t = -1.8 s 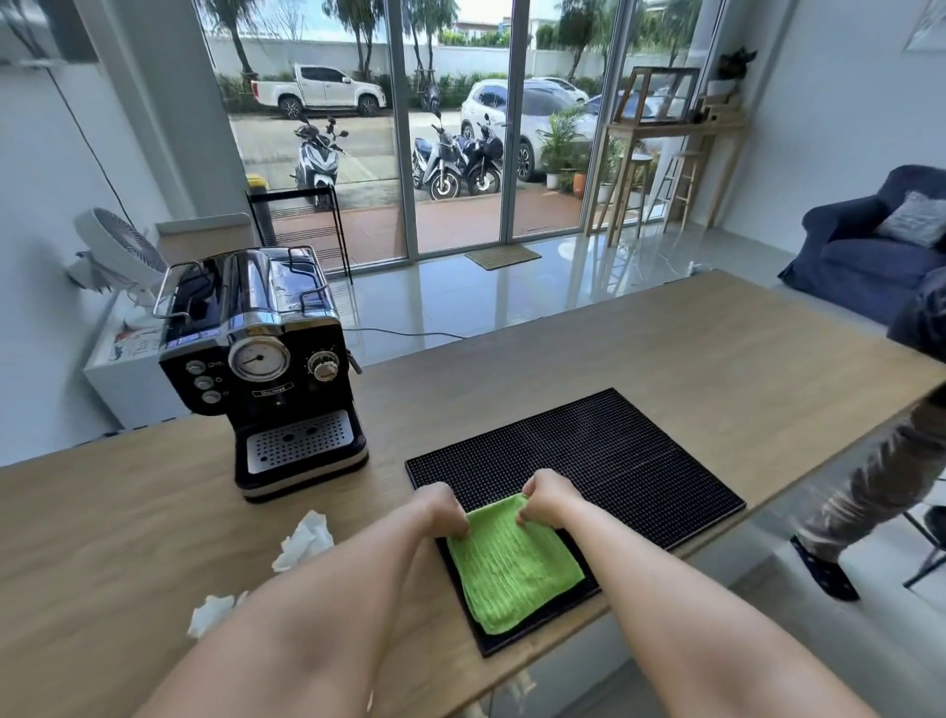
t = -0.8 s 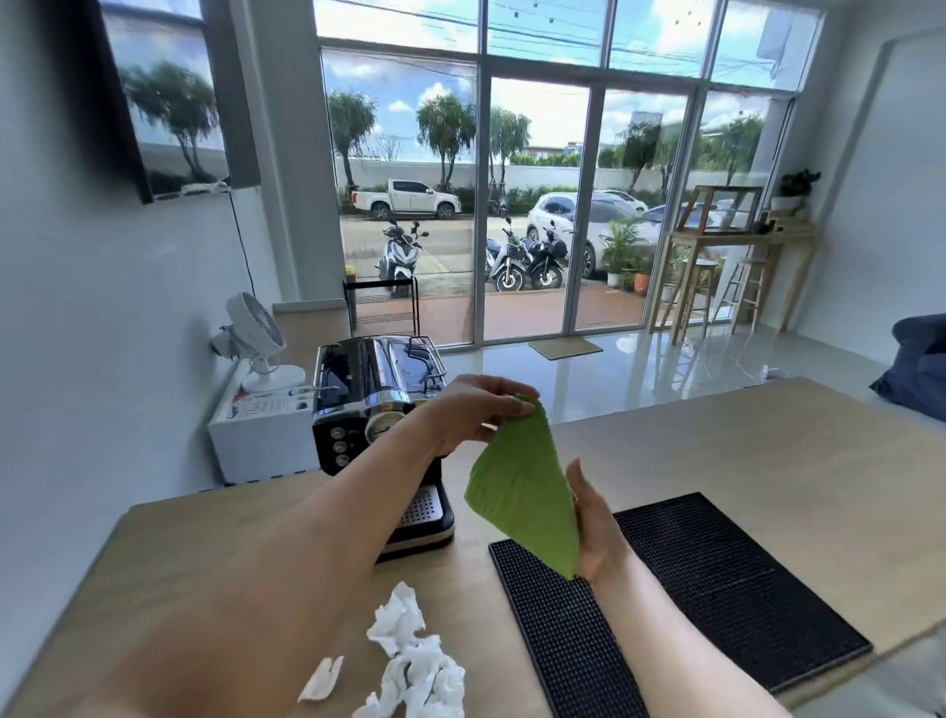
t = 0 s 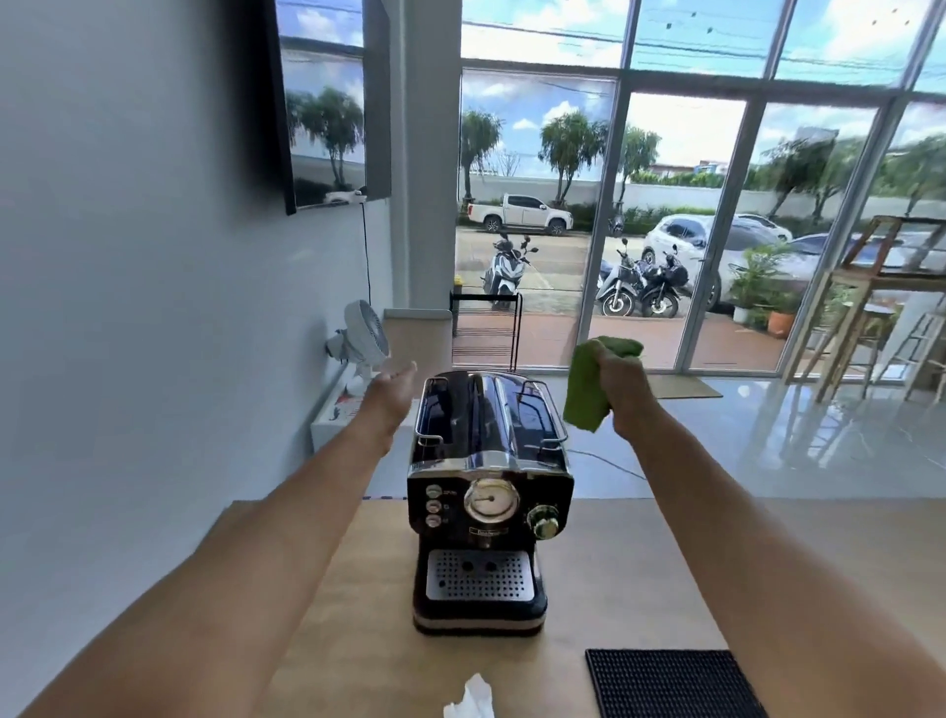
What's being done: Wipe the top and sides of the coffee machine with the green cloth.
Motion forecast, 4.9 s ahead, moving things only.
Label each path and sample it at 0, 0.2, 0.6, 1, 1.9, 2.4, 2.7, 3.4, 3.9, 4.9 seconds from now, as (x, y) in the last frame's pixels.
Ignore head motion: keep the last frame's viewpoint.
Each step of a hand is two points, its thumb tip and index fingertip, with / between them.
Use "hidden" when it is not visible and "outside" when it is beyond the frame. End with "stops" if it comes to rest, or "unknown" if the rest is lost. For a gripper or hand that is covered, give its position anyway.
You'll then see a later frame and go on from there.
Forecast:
green cloth: (590, 382) (543, 363) (480, 364) (482, 387) (516, 409) (497, 385) (487, 434) (473, 428) (459, 422) (504, 384)
left hand: (413, 361)/(406, 367) (430, 380)/(426, 387) (421, 389)/(430, 394) (419, 390)/(435, 402) (417, 393)/(426, 403) (418, 388)/(428, 399) (418, 392)/(430, 404) (418, 394)/(438, 411) (418, 389)/(424, 398) (418, 390)/(420, 396)
right hand: (589, 348)/(583, 355) (514, 349)/(523, 368) (443, 358)/(459, 380) (450, 403)/(442, 404) (511, 345)/(511, 364) (447, 391)/(449, 387) (467, 449)/(450, 438) (455, 425)/(434, 425) (468, 436)/(445, 429) (479, 365)/(482, 374)

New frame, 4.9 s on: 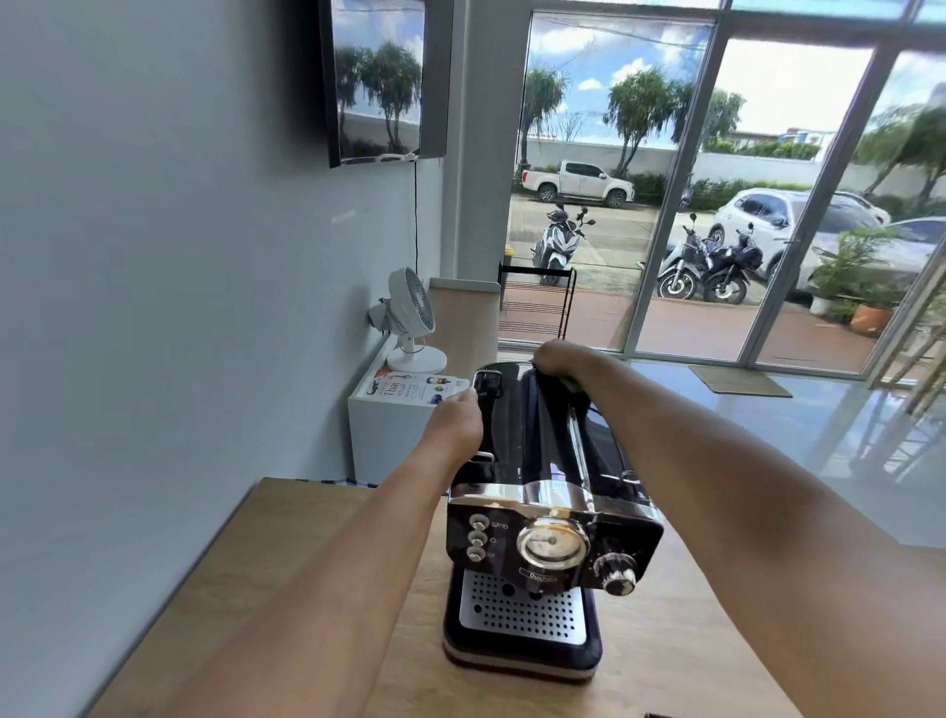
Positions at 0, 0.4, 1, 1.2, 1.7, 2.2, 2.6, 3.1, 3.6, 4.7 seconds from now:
green cloth: (569, 383) (577, 382) (528, 369) (526, 387) (535, 504) (524, 488) (641, 422) (560, 404) (578, 494) (638, 417)
left hand: (467, 388)/(468, 392) (467, 390)/(471, 399) (469, 390)/(474, 403) (472, 388)/(484, 406) (471, 389)/(470, 408) (469, 390)/(482, 410) (469, 387)/(464, 402) (470, 388)/(477, 406) (462, 397)/(458, 390) (475, 379)/(454, 363)
right hand: (541, 358)/(542, 368) (545, 359)/(550, 371) (525, 364)/(517, 361) (509, 392)/(498, 389) (545, 534)/(508, 531) (545, 547)/(500, 524) (591, 377)/(567, 389) (511, 413)/(539, 391) (614, 506)/(559, 460) (652, 425)/(638, 407)

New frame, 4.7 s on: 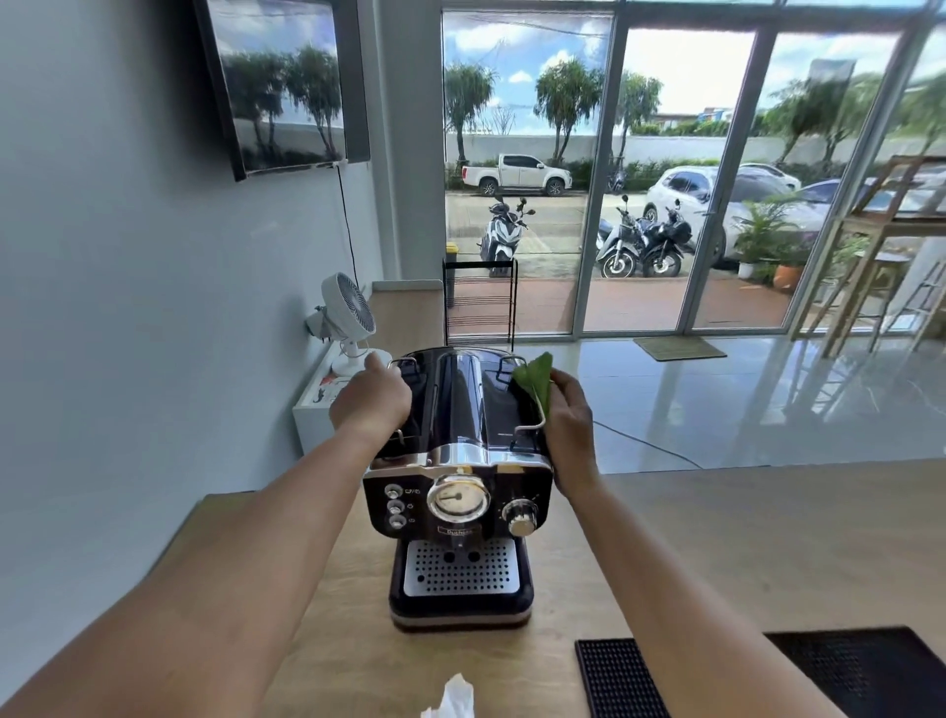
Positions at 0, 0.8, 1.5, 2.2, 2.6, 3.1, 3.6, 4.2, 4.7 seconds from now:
green cloth: (535, 380) (492, 371) (479, 406) (415, 399) (409, 399) (464, 381) (495, 366) (414, 396) (456, 448)
left hand: (387, 367)/(370, 354) (386, 394)/(386, 384) (391, 381)/(385, 366) (385, 376)/(384, 365) (379, 375)/(379, 377) (381, 377)/(396, 386) (381, 382)/(404, 394) stops
right hand: (547, 386)/(534, 372) (515, 343)/(509, 302) (461, 393)/(446, 368) (404, 406)/(390, 383) (404, 404)/(386, 385) (420, 345)/(424, 343) (476, 359)/(479, 369) (412, 396)/(406, 378) (446, 471)/(424, 439)

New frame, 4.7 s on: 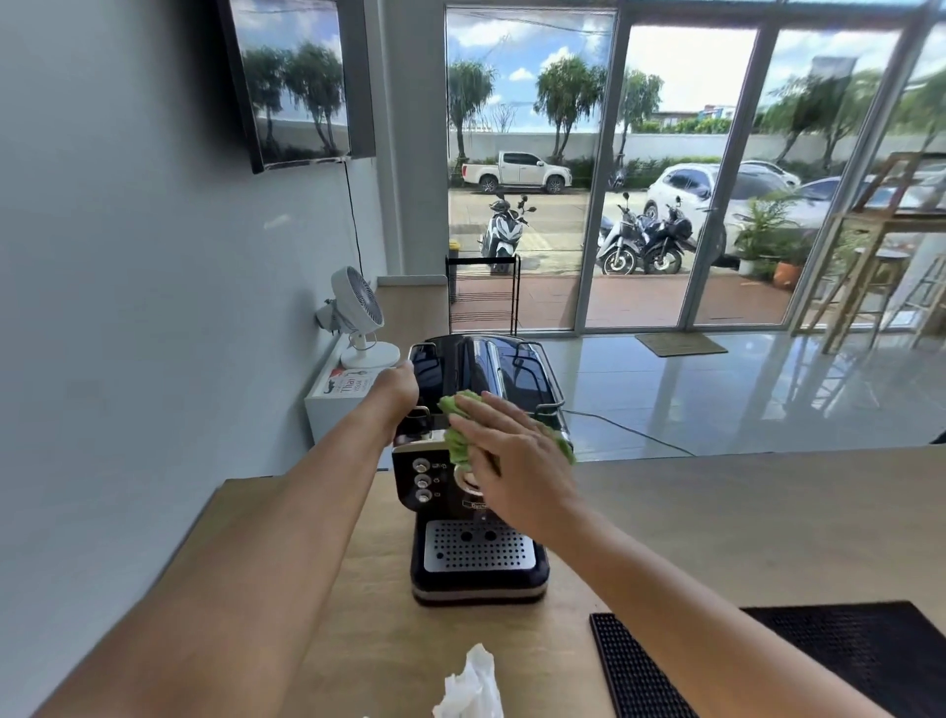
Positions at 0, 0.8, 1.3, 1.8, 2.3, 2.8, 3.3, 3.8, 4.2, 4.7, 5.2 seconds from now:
green cloth: (480, 425) (534, 433) (564, 438) (534, 343) (468, 348) (537, 355) (457, 335) (520, 392) (530, 417) (585, 379) (561, 391)
black espresso machine: (479, 471) (479, 471) (479, 471) (479, 471) (479, 471) (479, 471) (479, 471) (479, 471) (479, 471) (481, 472) (457, 473)
left hand: (409, 362)/(418, 383) (400, 371)/(398, 381) (424, 367)/(417, 328) (404, 379)/(403, 334) (402, 379)/(402, 334) (402, 378)/(400, 333) (402, 374)/(399, 334) (406, 377)/(399, 338) (407, 374)/(401, 343) (404, 366)/(407, 374) (399, 354)/(407, 354)
right hand: (471, 446)/(449, 417) (557, 462)/(530, 423) (570, 404)/(551, 377) (525, 330)/(511, 339) (444, 349)/(415, 349) (525, 341)/(503, 341) (455, 330)/(453, 333) (442, 411)/(427, 392) (506, 444)/(478, 441) (563, 337)/(558, 353) (535, 352)/(532, 362)

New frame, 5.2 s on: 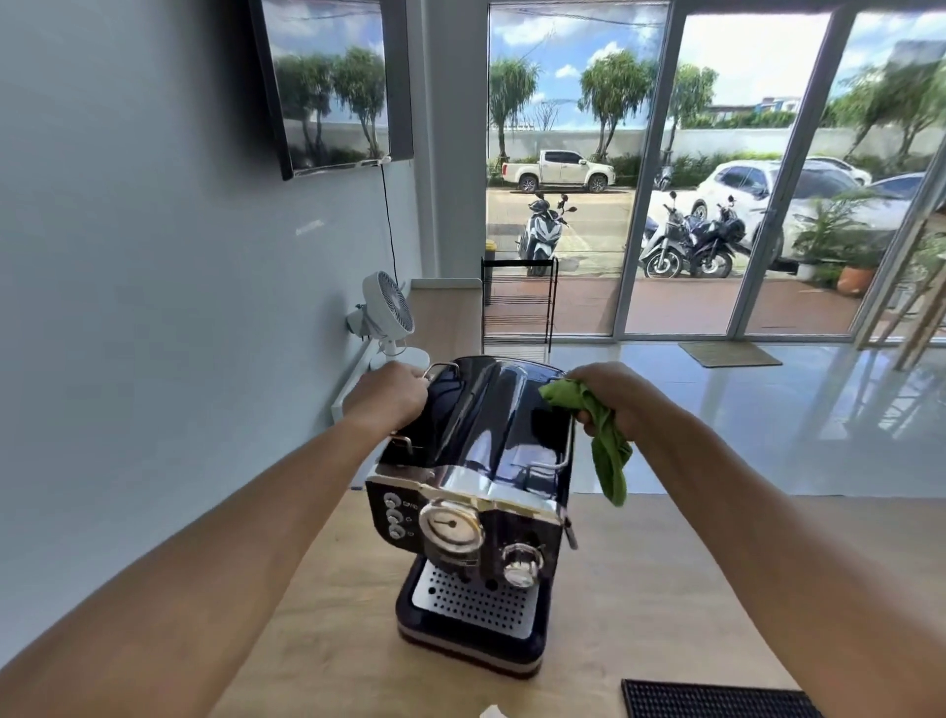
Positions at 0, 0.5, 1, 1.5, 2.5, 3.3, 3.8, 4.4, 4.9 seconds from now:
green cloth: (597, 429) (560, 514) (559, 550) (656, 510) (602, 437) (548, 439) (562, 437) (551, 424) (558, 486)
black espresso machine: (477, 511) (449, 525) (453, 530) (458, 515) stops
left hand: (420, 379)/(430, 377) (455, 372)/(454, 379) (477, 374)/(476, 371) (536, 398)/(516, 372) (533, 396)/(523, 384) (533, 395)/(531, 382) (534, 397)/(530, 384) (555, 408)/(528, 386) (553, 405)/(526, 384)
right hand: (570, 383)/(566, 394) (532, 446)/(520, 469) (515, 441)/(495, 494) (655, 444)/(631, 442) (602, 423)/(597, 418) (550, 418)/(517, 428) (558, 415)/(538, 424) (556, 402)/(522, 414) (556, 467)/(522, 485)

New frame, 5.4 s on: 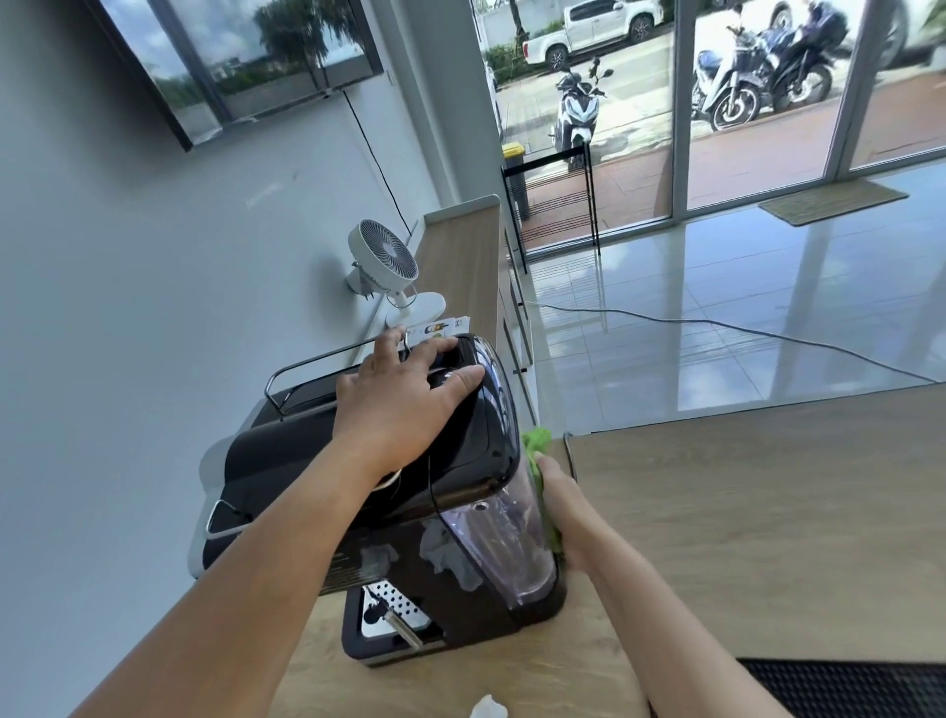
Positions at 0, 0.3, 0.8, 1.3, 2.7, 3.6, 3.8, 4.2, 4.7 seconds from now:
green cloth: (540, 474) (522, 408) (547, 448) (537, 492) (526, 424) (502, 523) (493, 493) (551, 581) (549, 525)
left hand: (478, 364)/(457, 337) (478, 363)/(455, 335) (475, 362)/(452, 333) (479, 363)/(454, 336) (498, 375)/(457, 336) stops
right hand: (535, 452)/(501, 481) (520, 403)/(489, 432) (573, 418)/(532, 439) (542, 505)/(534, 450) (539, 424)/(509, 413) (482, 531)/(547, 469) (469, 505)/(536, 442) (517, 589)/(549, 538) (567, 512)/(538, 493)

